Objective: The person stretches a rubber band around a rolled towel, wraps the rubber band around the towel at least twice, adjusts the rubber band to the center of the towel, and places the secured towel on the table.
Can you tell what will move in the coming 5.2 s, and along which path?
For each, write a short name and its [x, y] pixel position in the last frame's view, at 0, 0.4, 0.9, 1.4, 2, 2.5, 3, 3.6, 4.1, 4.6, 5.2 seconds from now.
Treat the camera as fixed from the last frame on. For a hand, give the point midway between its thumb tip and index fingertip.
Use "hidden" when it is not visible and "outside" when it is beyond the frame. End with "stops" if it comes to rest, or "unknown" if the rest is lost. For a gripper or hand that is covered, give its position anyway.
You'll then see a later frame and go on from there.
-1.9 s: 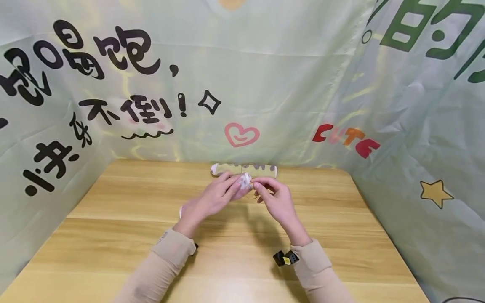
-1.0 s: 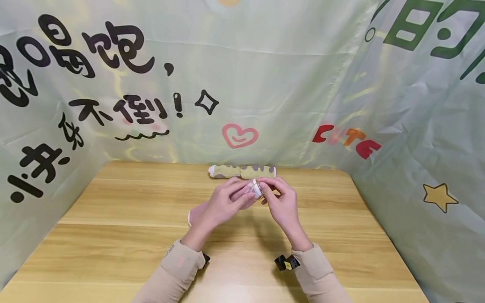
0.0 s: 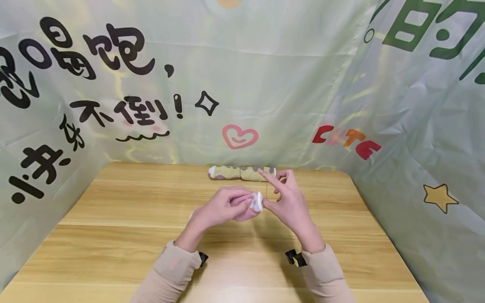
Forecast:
pink rolled towel with white flowers: [236, 208] [236, 203] [225, 197] [227, 194] [230, 196] [218, 195] [208, 184] [219, 185] [203, 189] [210, 190] [229, 194]
thin yellow rubber band: [265, 190] [250, 205] [235, 210] [233, 203] [236, 189] [238, 179] [227, 177] [234, 177] [240, 177] [242, 178] [246, 192]
left hand: [257, 201] [249, 193] [235, 178] [231, 176] [237, 175] [223, 172] [211, 165] [230, 177] [227, 174] [234, 177] [246, 191]
right hand: [265, 187] [254, 209] [239, 229] [233, 218] [246, 195] [254, 187] [253, 185] [272, 176] [254, 184] [259, 183] [260, 189]

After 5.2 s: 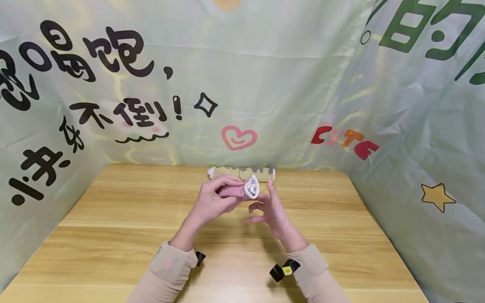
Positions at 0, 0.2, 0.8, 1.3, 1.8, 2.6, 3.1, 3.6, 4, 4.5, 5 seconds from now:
pink rolled towel with white flowers: [228, 194] [219, 201] [226, 210] [241, 218] [223, 208] [227, 221] [225, 210] [232, 196] [220, 196] [223, 199] [248, 205]
thin yellow rubber band: [245, 193] [245, 191] [256, 208] [258, 213] [237, 198] [249, 198] [242, 178] hidden hidden hidden hidden
left hand: [245, 192] [246, 193] [256, 215] [257, 226] [238, 181] [248, 189] [233, 177] [241, 183] [256, 200] [254, 206] [250, 203]
right hand: [259, 189] [258, 191] [257, 189] [252, 203] [238, 221] [251, 197] [250, 197] [261, 188] [258, 188] [262, 201] [265, 199]

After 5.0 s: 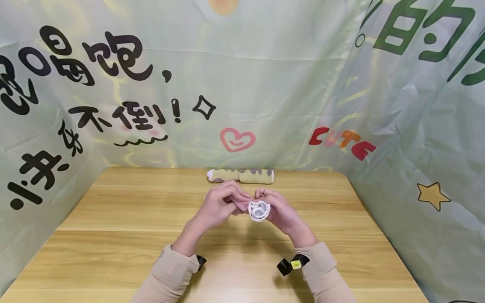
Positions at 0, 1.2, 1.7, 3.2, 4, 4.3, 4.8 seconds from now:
pink rolled towel with white flowers: [247, 206] [260, 224] [254, 237] [248, 228] [241, 238] [237, 240] [236, 244]
left hand: [249, 204] [250, 184] [242, 192] [235, 184] [238, 193] [239, 192] [242, 194]
right hand: [263, 200] [255, 192] [248, 198] [245, 197] [242, 202] [241, 199] [243, 207]

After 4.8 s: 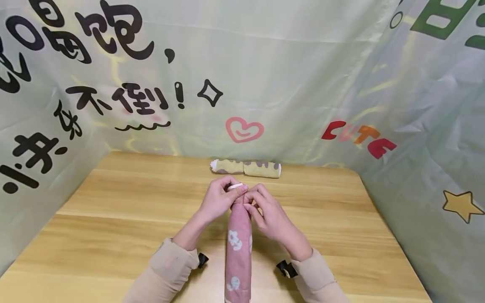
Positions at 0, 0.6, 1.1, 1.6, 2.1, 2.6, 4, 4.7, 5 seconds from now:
pink rolled towel with white flowers: [239, 244] [243, 236] [248, 237] [245, 238] [248, 237] [247, 243] [248, 235] [253, 230] [253, 231]

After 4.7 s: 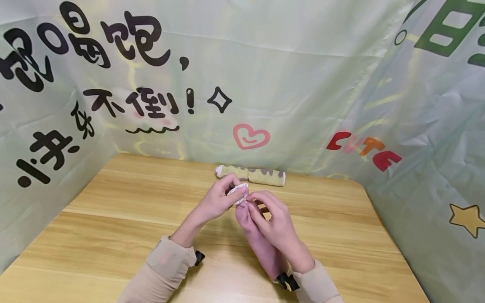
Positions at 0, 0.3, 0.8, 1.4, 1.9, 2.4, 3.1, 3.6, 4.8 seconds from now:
pink rolled towel with white flowers: [258, 234] [258, 234] [257, 238] [250, 228] [250, 231] [249, 232] [247, 242] [244, 235] [242, 238]
left hand: [247, 193] [250, 194] [251, 196] [241, 183] [247, 186] [245, 188] [251, 195] [244, 185] [246, 194]
right hand: [252, 204] [253, 205] [253, 215] [244, 207] [247, 204] [250, 203] [249, 214] [247, 209] [246, 209]

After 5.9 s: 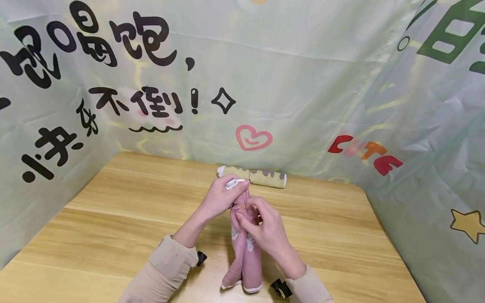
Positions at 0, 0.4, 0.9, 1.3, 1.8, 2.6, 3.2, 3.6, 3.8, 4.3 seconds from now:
pink rolled towel with white flowers: [245, 237] [249, 231] [247, 234] [249, 232] [253, 239] [247, 226] [252, 234] [248, 228] stops
thin yellow rubber band: [242, 209] [245, 201] [242, 201] [243, 199] [245, 206] [241, 201] [244, 212] [238, 201] stops
right hand: [244, 213] [250, 208] [253, 203] [250, 202] [251, 211] [246, 208] [253, 208] [249, 205] [247, 207] [243, 211]

